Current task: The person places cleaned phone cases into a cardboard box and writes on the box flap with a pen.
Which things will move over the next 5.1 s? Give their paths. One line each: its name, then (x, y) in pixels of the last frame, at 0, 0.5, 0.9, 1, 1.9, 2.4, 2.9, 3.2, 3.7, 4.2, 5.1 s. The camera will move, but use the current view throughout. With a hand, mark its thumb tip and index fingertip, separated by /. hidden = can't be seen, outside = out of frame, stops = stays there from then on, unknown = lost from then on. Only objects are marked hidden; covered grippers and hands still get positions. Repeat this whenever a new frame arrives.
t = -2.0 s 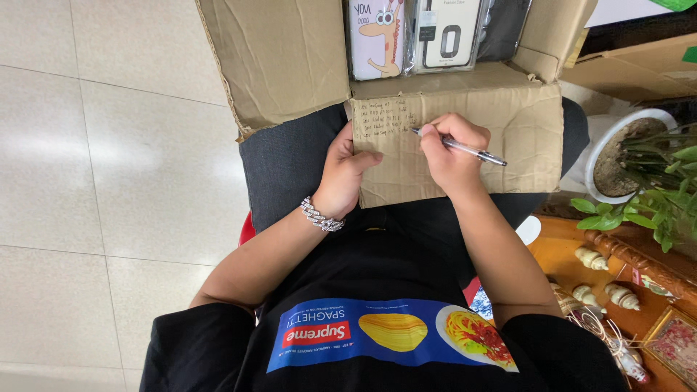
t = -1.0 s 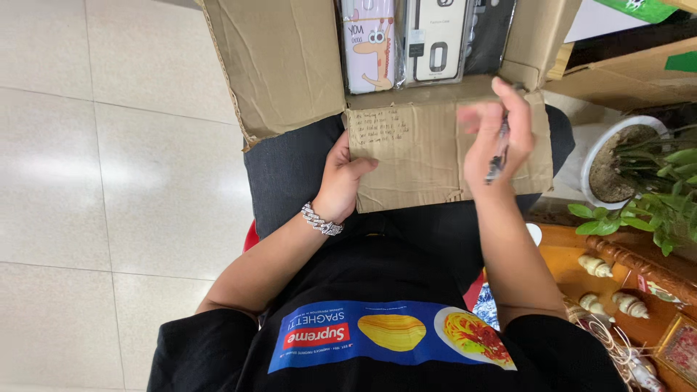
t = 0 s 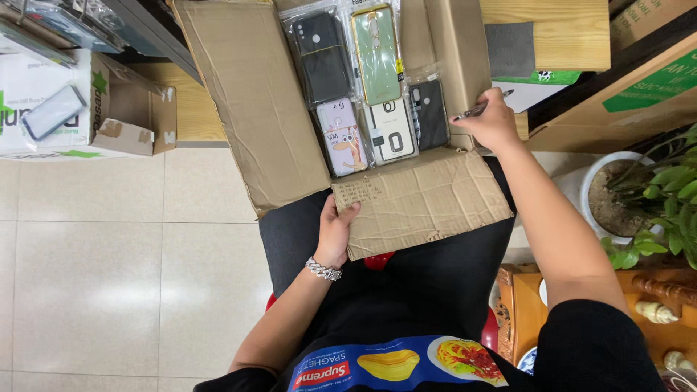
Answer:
open cardboard box of phone cases: (365, 103) (367, 100) (370, 98) (361, 91) (391, 147) (236, 182) (223, 207) (226, 217) (227, 237) (217, 246) (212, 220)
ballpoint pen: (479, 108) (470, 94) (487, 79) (483, 67) (515, 116) (303, 112) (245, 161) (216, 169) (282, 123) (546, 172) (541, 180)
left hand: (357, 206)/(352, 199) (341, 194)/(337, 191) (343, 180)/(346, 180) (342, 177)/(338, 180) (313, 246)/(314, 258) (204, 266)/(183, 260) (210, 286)/(203, 280) (236, 284)/(228, 281) (245, 275)/(246, 276) (266, 245)/(269, 256) (329, 160)/(316, 155)
right hand: (450, 119)/(481, 106) (473, 89)/(478, 83) (475, 77)/(478, 74) (475, 65)/(479, 62) (527, 117)/(502, 103) (316, 110)/(299, 116) (256, 163)/(248, 167) (228, 164)/(223, 170) (279, 133)/(277, 126) (531, 144)/(545, 160) (514, 181)/(525, 162)

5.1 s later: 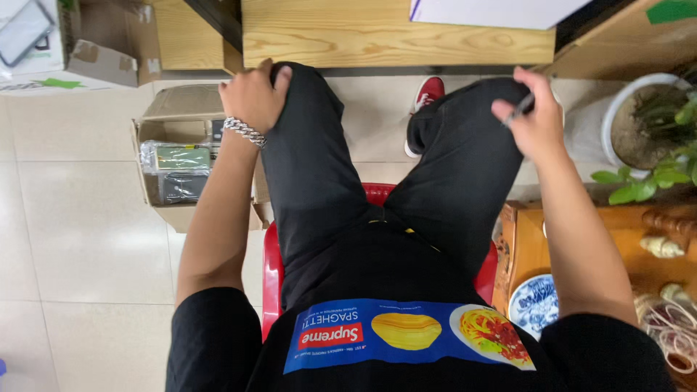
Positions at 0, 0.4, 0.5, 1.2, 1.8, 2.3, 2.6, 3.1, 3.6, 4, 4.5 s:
ballpoint pen: (523, 107) (529, 105) (519, 141) (507, 235) outside outside outside outside stops
left hand: (296, 84)/(283, 79) (352, 236)/(350, 238) (352, 201)/(349, 202) (292, 212)/(288, 209) (376, 84)/(378, 73) (411, 84)/(412, 77) (411, 91)/(412, 86) (381, 195)/(376, 187) (369, 241)/(375, 244) (363, 253)/(367, 246) (359, 239)/(365, 236)
right hand: (497, 110)/(512, 88) (508, 102)/(517, 94) (486, 131)/(501, 136) (481, 237)/(495, 235) (415, 25)/outside outside outside (478, 3)/outside (379, 241)/(376, 245) (390, 246)/(379, 233) (395, 250)/(385, 247)

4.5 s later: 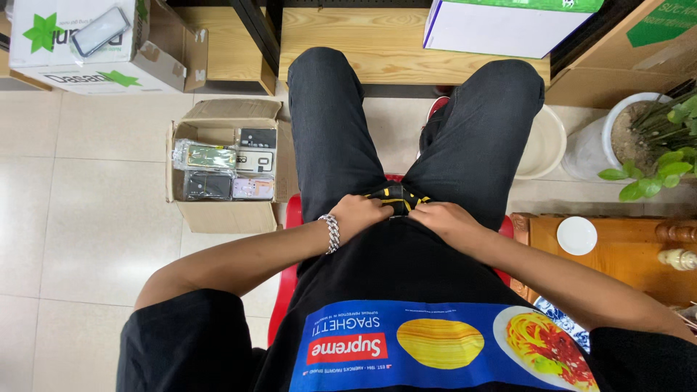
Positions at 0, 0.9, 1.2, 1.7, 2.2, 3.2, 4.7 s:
left hand: (383, 215)/(389, 213) (381, 186)/(381, 154) (371, 209)/(366, 205) (360, 197)/(368, 170) (392, 186)/(393, 178) outside (435, 37)/(439, 27)
right hand: (418, 225)/(408, 226) (433, 176)/(432, 165) (447, 205)/(448, 199) (470, 158)/(479, 131) (428, 210)/(430, 206) outside outside

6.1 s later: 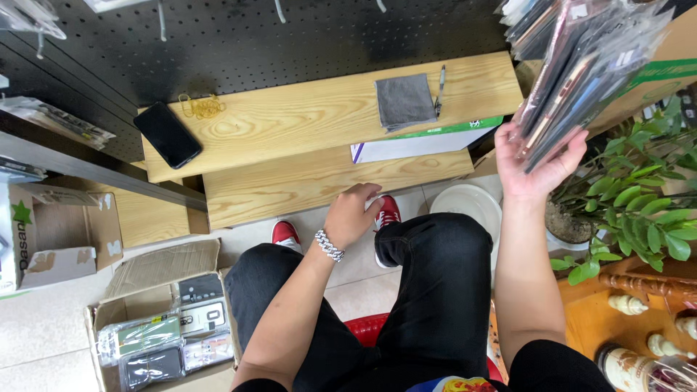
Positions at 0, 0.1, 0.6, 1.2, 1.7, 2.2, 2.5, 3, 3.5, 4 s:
stack of bagged phone cases: (583, 82) (566, 90) (330, 102) (314, 99) (327, 123) (347, 174) (339, 183) (332, 176) (323, 176) (323, 176)
bagged black phone case with round logo: hidden hidden (343, 132) (318, 114) (331, 142) (345, 181) (338, 189) (329, 184) (318, 183) (365, 202)
left hand: (381, 206)/(381, 193) (382, 206)/(382, 192) (359, 140)/(335, 101) (333, 133)/(305, 91) (338, 140)/(317, 111) (364, 180)/(341, 160) (348, 173)/(336, 176) (331, 166)/(316, 171) (318, 190)/(307, 187) (362, 207)/(357, 202)
right hand: (581, 133)/(555, 118) (568, 139)/(541, 127) (363, 156)/(374, 111) (319, 134)/(332, 94) (329, 152)/(340, 104) (359, 195)/(365, 165) (381, 153)/(388, 135) (384, 146)/(386, 133) (404, 129)/(407, 130) (418, 120)/(418, 138)

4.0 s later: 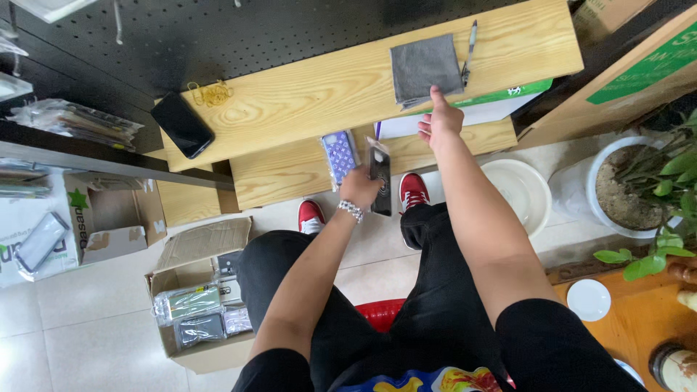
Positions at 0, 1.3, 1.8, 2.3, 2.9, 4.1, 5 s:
grey cleaning cloth: (427, 71) (338, 104) (326, 121) (307, 167) (337, 117) (345, 153) (326, 153)
bagged black phone case with round logo: (379, 180) (345, 155) (337, 159) (306, 131) (340, 158) (275, 131) (269, 128)
left hand: (375, 185)/(372, 179) (351, 161)/(351, 132) (335, 153)/(348, 131) (278, 135)/(319, 125) (319, 139)/(324, 118) (240, 129)/(254, 108) (248, 131)/(237, 110)
right hand: (435, 86)/(438, 107) (345, 138)/(338, 104) (327, 155)/(329, 110) (308, 214)/(290, 187) (348, 158)/(336, 112) (375, 147)/(356, 134) (330, 148)/(325, 164)

